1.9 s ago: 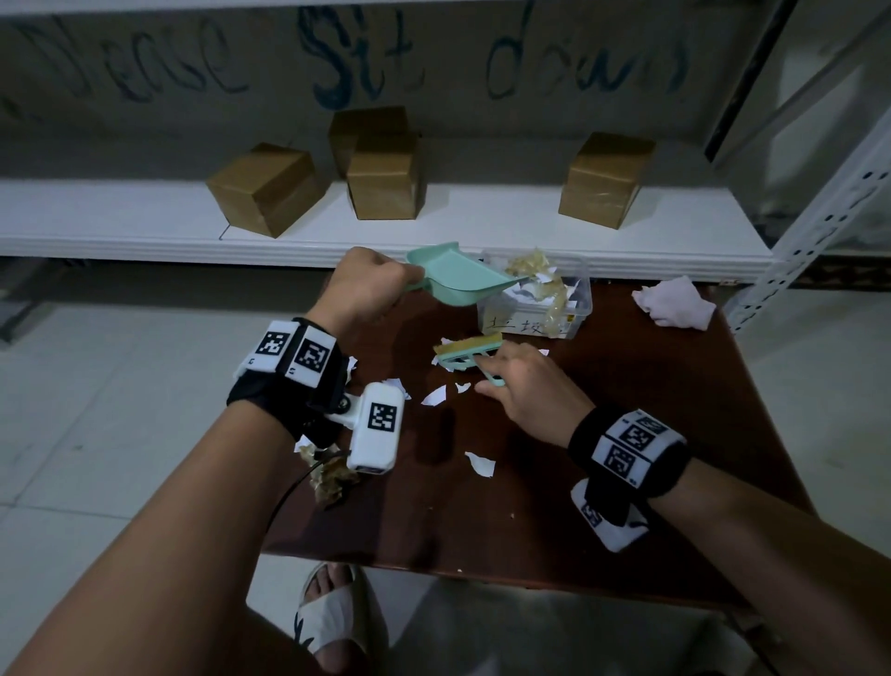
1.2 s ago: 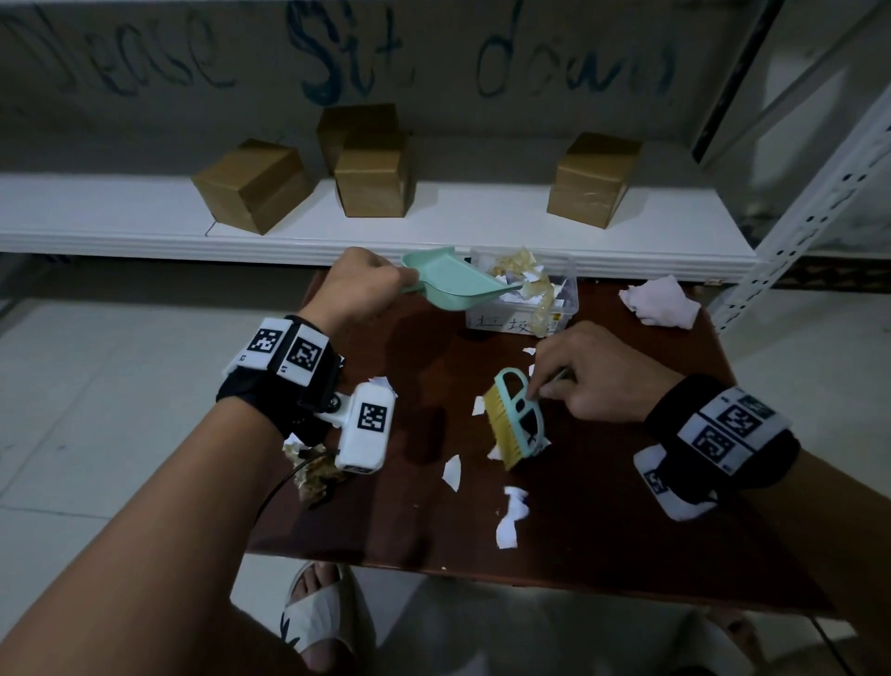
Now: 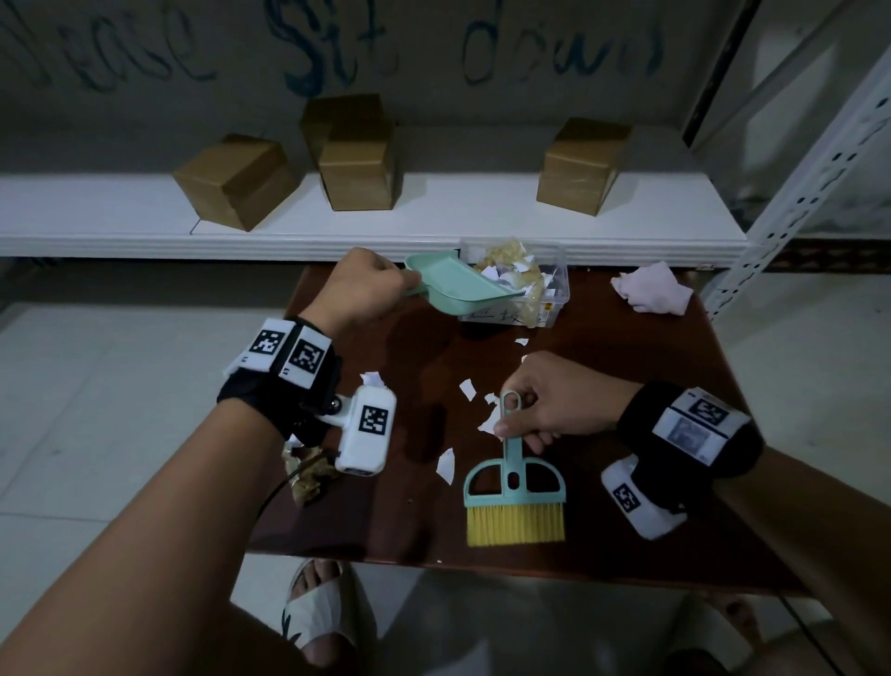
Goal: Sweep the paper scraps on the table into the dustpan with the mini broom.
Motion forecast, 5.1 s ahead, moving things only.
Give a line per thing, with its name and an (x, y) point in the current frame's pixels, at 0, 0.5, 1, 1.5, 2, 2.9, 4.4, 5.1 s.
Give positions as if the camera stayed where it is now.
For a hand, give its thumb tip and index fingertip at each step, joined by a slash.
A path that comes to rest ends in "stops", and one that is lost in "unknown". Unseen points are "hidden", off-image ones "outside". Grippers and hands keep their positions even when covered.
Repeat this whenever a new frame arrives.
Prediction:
mint green dustpan: (457, 284) (453, 286) (421, 279) (436, 288) (432, 317) (460, 386) (478, 288) (488, 299)
mini broom with yellow bristles: (514, 495) (524, 402) (512, 386) (473, 441) (526, 371) (566, 384) (595, 237) (504, 266)
small white paper scraps: (489, 411) (489, 411) (489, 411) (489, 411) (489, 411) (489, 411) (481, 285) (475, 280)
left hand: (419, 274)/(408, 297) (417, 275)/(403, 300) (388, 269)/(374, 295) (399, 274)/(384, 301) (406, 305)/(373, 322) (435, 366)/(418, 365) (431, 309)/(422, 321) (443, 305)/(435, 296)
right hand: (493, 429)/(517, 433) (517, 349)/(542, 364) (538, 314)/(551, 343) (484, 373)/(503, 396) (539, 305)/(556, 340) (542, 324)/(580, 344) (660, 202)/(634, 217) (563, 255)/(546, 247)

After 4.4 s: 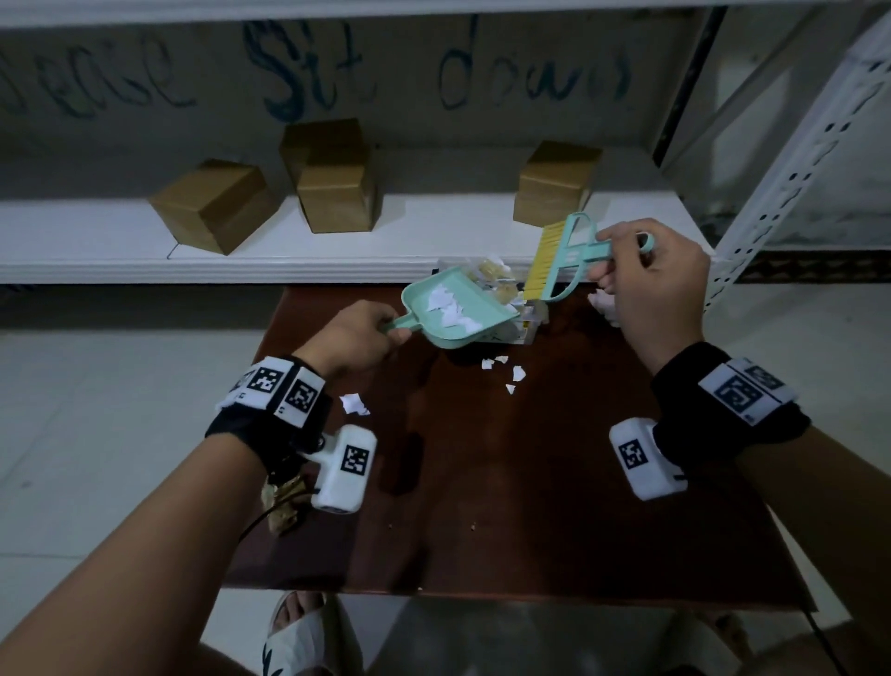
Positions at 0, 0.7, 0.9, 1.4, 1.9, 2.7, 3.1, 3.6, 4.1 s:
mint green dustpan: (454, 308) (464, 319) (467, 316) (464, 314) (432, 300) (427, 359) (441, 383) (463, 384) (465, 393)
mini broom with yellow bristles: (564, 258) (478, 287) (492, 273) (471, 286) (512, 266) (535, 363) (519, 350) (488, 356) (526, 346)
small white paper scraps: (450, 309) (446, 304) (463, 297) hidden hidden (478, 300) stops
left hand: (408, 330)/(399, 343) (420, 326)/(412, 318) (419, 322)/(411, 316) (417, 318)/(411, 310) (375, 304)/(375, 296) (355, 341)/(358, 338) (388, 376)/(388, 365) (413, 384)/(414, 373) (398, 394)/(410, 391)
right hand: (624, 224)/(600, 238) (535, 276)/(518, 268) (545, 272)/(530, 253) (520, 298)/(508, 276) (591, 238)/(567, 250) (554, 284)/(559, 320) (514, 332)/(545, 354) (489, 344)/(514, 367) (545, 289)/(560, 332)

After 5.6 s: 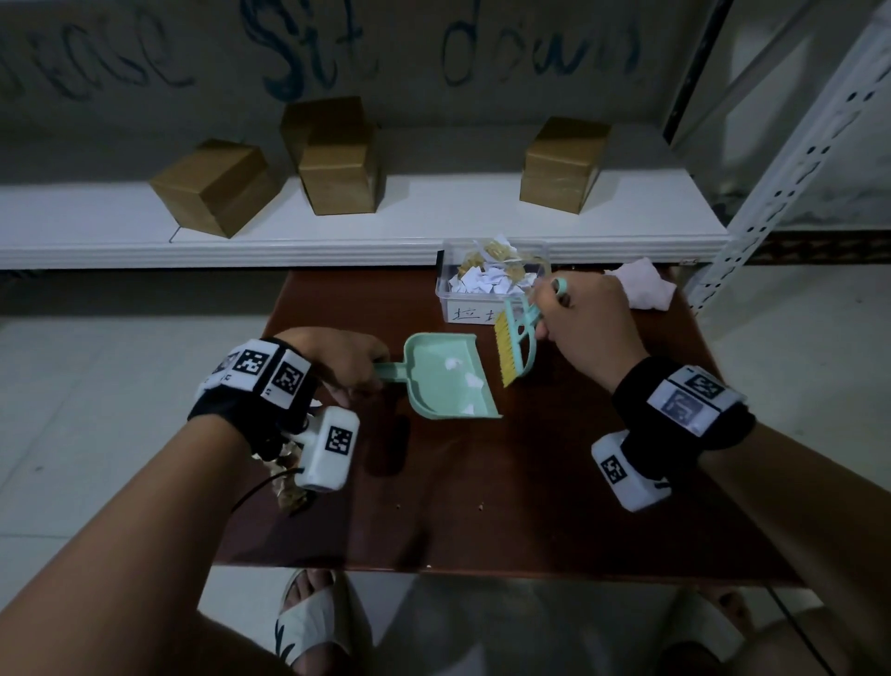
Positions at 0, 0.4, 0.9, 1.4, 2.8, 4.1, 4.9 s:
mint green dustpan: (448, 375) (453, 324) (459, 300) (457, 290) (455, 288) (381, 270) (386, 263)
mini broom with yellow bristles: (517, 340) (543, 251) (499, 242) (514, 242) (488, 238) (549, 320) (537, 320)
left hand: (369, 387)/(380, 382) (367, 349)/(375, 345) (405, 312)/(404, 324) (406, 301)/(408, 311) (407, 298)/(409, 303) (316, 289)/(327, 291) (316, 284)/(328, 288)
right hand: (547, 283)/(544, 313) (616, 209)/(587, 232) (571, 229)/(545, 234) (568, 238)/(548, 232) (563, 232)/(540, 231) (579, 236)/(579, 272) (542, 306)/(566, 317)

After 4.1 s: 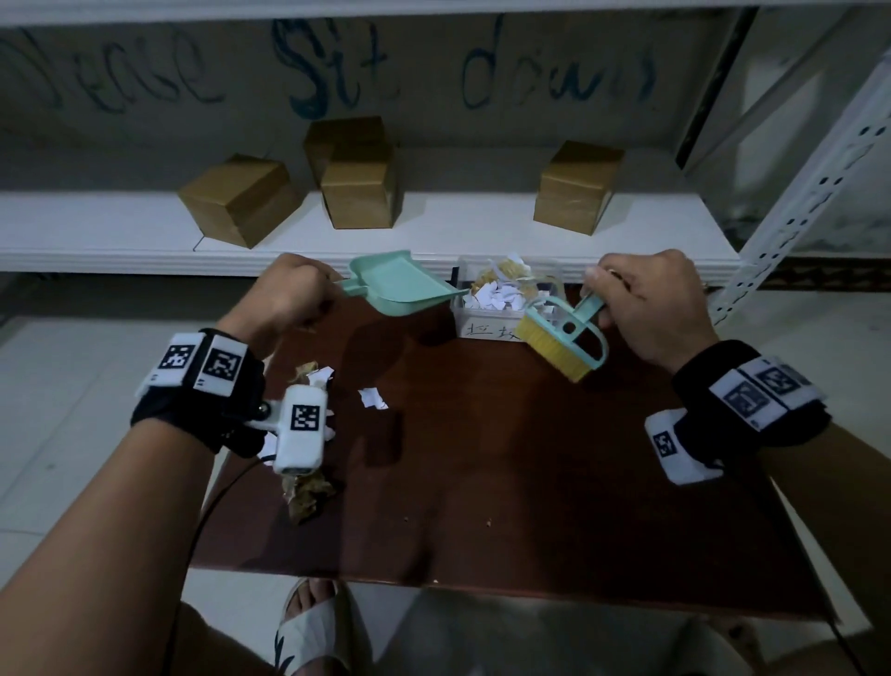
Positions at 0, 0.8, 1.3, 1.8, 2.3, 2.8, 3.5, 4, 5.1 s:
mint green dustpan: (398, 284) (404, 279) (385, 266) (347, 258) (351, 265) (359, 261) (369, 264) (371, 257) (320, 257)
mini broom with yellow bristles: (562, 339) (549, 339) (499, 377) (406, 386) (326, 428) (315, 455) (430, 386) (407, 389) (327, 446)
crumpled brown scraps: (308, 495) (308, 495) (308, 495) (308, 495) (308, 495) (288, 508) (394, 448) (361, 439) (383, 383)
large white paper scrap: (269, 447) (269, 447) (269, 447) (269, 447) (269, 447) (269, 447) (269, 447) (269, 447) (289, 435)
left hand: (336, 301)/(346, 303) (336, 297)/(347, 301) (318, 285)/(325, 292) (279, 277)/(288, 286) (307, 273)/(301, 288) (315, 269)/(304, 284) (326, 269)/(322, 283) (328, 267)/(322, 281) (271, 265)/(262, 287)
right hand: (594, 259)/(593, 293) (555, 325)/(578, 336) (527, 303)/(524, 332) (461, 350)/(452, 361) (381, 384)/(370, 403) (363, 423)/(362, 434) (474, 348)/(470, 367) (448, 330)/(450, 359) (377, 421)/(369, 425)

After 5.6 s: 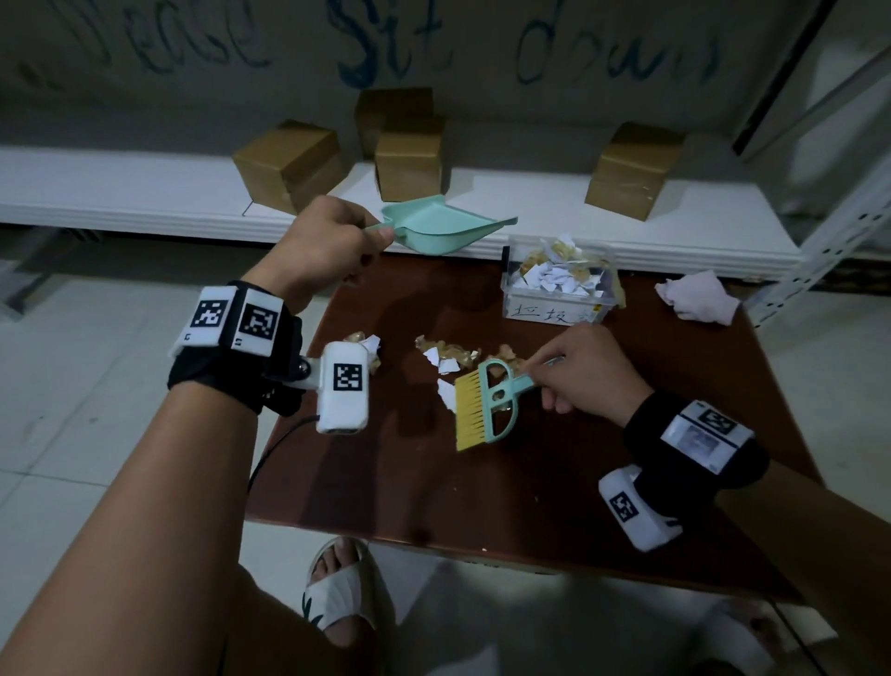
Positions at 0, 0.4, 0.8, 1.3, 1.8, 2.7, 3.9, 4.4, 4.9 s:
mint green dustpan: (441, 226) (471, 238) (490, 231) (480, 231) (476, 261) (484, 363) (519, 359) (508, 371) (525, 371)
mini broom with yellow bristles: (489, 403) (530, 378) (467, 321) (487, 357) (575, 359) (649, 372) (626, 294) (638, 353) (571, 349)
crumpled brown scraps: (473, 358) (544, 393) (543, 377) (532, 376) (578, 379) (579, 373) (556, 377) (533, 394) (531, 379)
large white paper scrap: (448, 394) (531, 403) (655, 415) stops
left hand: (391, 229)/(389, 247) (423, 238)/(417, 252) (443, 232)/(430, 250) (433, 230)/(423, 251) (417, 259)/(416, 270) (439, 355)/(437, 352) (466, 367)/(472, 362) (453, 368)/(458, 370) (473, 369)/(479, 370)
right hand: (538, 370)/(527, 379) (584, 338)/(570, 350) (523, 309)/(511, 314) (541, 341)/(526, 352) (607, 298)/(609, 310) (622, 313)/(661, 338) (693, 222)/(668, 260) (637, 294)/(664, 325) (568, 306)/(609, 338)

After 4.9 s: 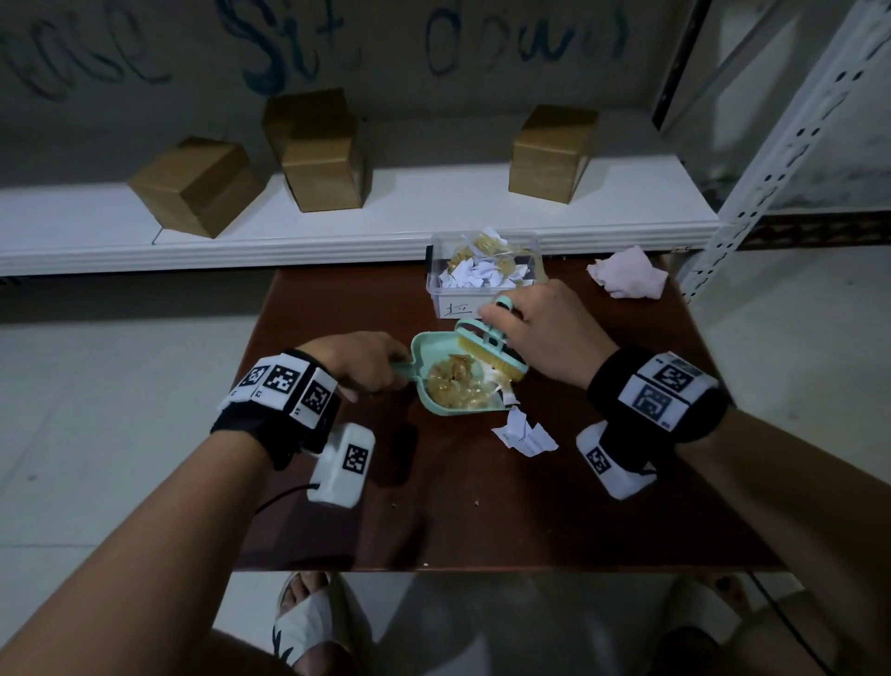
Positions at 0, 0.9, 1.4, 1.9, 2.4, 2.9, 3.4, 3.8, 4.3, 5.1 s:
mint green dustpan: (454, 374) (449, 341) (449, 291) (450, 276) (462, 284) (444, 278) (444, 277) (439, 274) (396, 266) (434, 392)
mini broom with yellow bristles: (490, 347) (536, 212) (539, 205) (500, 233) (503, 231) (494, 216) (476, 236) (487, 238) (502, 207) (551, 371)
crumpled brown scraps: (458, 382) (455, 338) (454, 289) (451, 269) (470, 256) stops
left hand: (400, 378)/(407, 379) (390, 364)/(400, 366) (397, 313)/(398, 320) (417, 285)/(416, 291) (426, 291)/(415, 307) (408, 286)/(402, 297) (408, 288)/(400, 293) (401, 280)/(395, 289) (356, 272)/(354, 287) (377, 380)/(364, 389)
right hand: (481, 304)/(525, 332) (607, 173)/(580, 196) (619, 165)/(587, 190) (591, 193)/(558, 211) (565, 210)/(547, 214) (572, 198)/(548, 201) (549, 218)/(527, 220) (548, 228)/(529, 221) (578, 197)/(554, 193) (536, 288)/(570, 319)

